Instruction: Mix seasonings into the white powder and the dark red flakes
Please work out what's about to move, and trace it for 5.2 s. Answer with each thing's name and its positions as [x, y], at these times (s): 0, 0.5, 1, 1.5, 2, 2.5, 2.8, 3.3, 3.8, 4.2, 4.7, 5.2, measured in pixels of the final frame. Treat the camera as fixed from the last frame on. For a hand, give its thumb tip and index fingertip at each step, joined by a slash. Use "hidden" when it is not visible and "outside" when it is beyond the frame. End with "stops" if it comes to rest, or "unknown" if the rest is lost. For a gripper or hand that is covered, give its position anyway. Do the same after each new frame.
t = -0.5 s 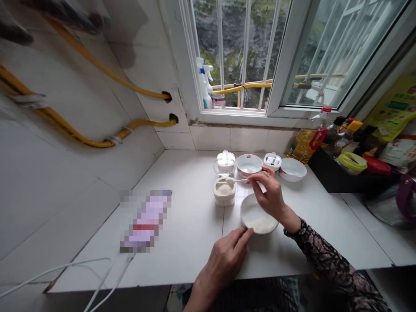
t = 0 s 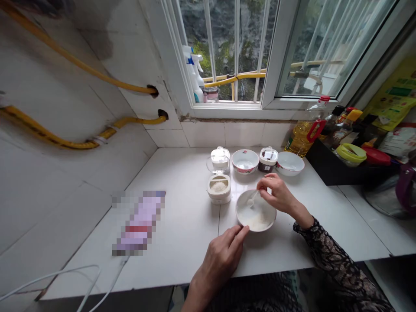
small white plastic spoon: [255, 197] [250, 207] [256, 197] [228, 178] [252, 189] [251, 209] [252, 205] [256, 199] [229, 176] [230, 176] [263, 201] [252, 208]
right hand: [262, 189]/[259, 193] [259, 197]/[256, 200] [268, 187]/[266, 188] [241, 177]/[237, 180] [263, 180]/[260, 183] [259, 199]/[256, 203] [262, 195]/[260, 199] [267, 189]/[265, 190] [242, 173]/[238, 176] [246, 174]/[243, 175] [271, 196]/[267, 199] [263, 201]/[260, 204]

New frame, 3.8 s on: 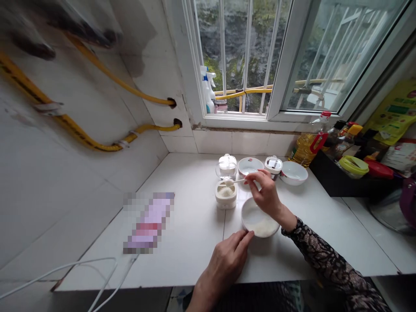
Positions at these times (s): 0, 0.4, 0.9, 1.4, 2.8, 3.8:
small white plastic spoon: [237, 181] [238, 182] [268, 208] [257, 214] [238, 183] [258, 213]
right hand: [249, 180]/[245, 182] [252, 180]/[250, 182] [276, 203]/[272, 206] [268, 207]/[265, 210] [253, 183]/[249, 185] [268, 207]/[265, 212]

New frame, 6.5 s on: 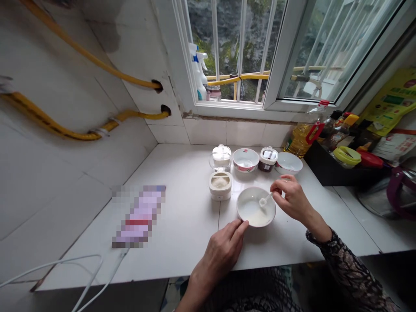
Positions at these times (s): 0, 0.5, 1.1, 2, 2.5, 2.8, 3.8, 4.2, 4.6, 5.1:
small white plastic spoon: [266, 198] [256, 204] [260, 199] [233, 175] [261, 196] [258, 204] [247, 177] [229, 175] [243, 179] [251, 204]
right hand: [276, 191]/[273, 195] [265, 196]/[262, 201] [271, 190]/[269, 192] [248, 173]/[245, 175] [273, 188]/[270, 191] [264, 200]/[260, 205] [261, 174]/[260, 174] [247, 179]/[238, 182] [257, 173]/[254, 175] [259, 193]/[255, 197]

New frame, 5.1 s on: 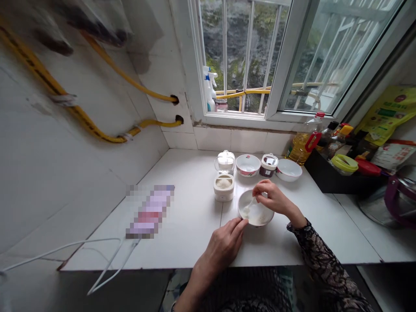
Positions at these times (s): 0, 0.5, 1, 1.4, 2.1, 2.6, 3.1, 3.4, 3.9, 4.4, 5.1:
small white plastic spoon: [251, 205] [251, 205] [256, 198] [256, 192] [229, 174] [226, 180] [226, 180] [225, 183] [225, 182] [226, 179] [259, 201]
right hand: [259, 195]/[254, 198] [258, 197]/[255, 199] [265, 187]/[263, 189] [263, 183]/[263, 185] [245, 175]/[239, 179] [239, 177]/[230, 183] [238, 175]/[231, 183] [236, 178]/[229, 186] [237, 177]/[230, 185] [236, 175]/[231, 181] [267, 196]/[262, 201]

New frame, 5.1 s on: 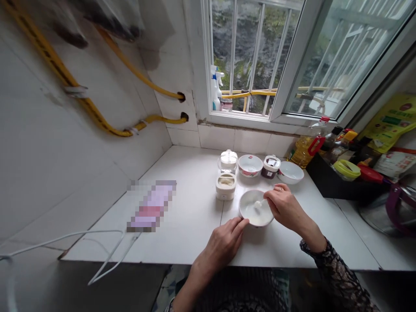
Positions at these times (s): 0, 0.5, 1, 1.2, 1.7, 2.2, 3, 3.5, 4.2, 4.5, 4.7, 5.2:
small white plastic spoon: [261, 202] [262, 211] [261, 206] [260, 204] [237, 175] [263, 194] [261, 202] [252, 183] [253, 184] [252, 202] [254, 206] [253, 207]
right hand: [270, 198]/[264, 203] [270, 204]/[265, 209] [273, 199]/[269, 202] [272, 198]/[270, 200] [250, 176]/[245, 179] [273, 187]/[269, 190] [272, 195]/[269, 196] [265, 179]/[264, 179] [266, 180]/[262, 181] [263, 197]/[258, 201] stops

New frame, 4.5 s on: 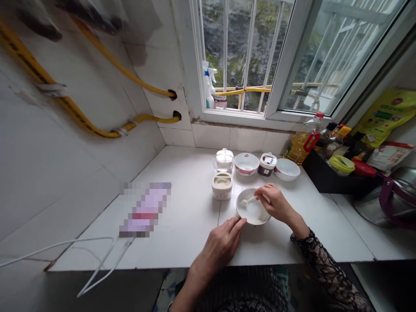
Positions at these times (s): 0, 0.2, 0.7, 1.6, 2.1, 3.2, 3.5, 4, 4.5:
small white plastic spoon: [250, 200] [251, 204] [251, 206] [245, 177] [239, 178] [261, 200] [258, 190] [231, 180] [258, 198]
right hand: [260, 195]/[256, 200] [261, 197]/[258, 202] [260, 197]/[257, 201] [259, 172]/[257, 173] [255, 177]/[250, 178] [273, 193]/[270, 194] [269, 185]/[268, 185] [242, 184]/[233, 186] [267, 188]/[263, 192]

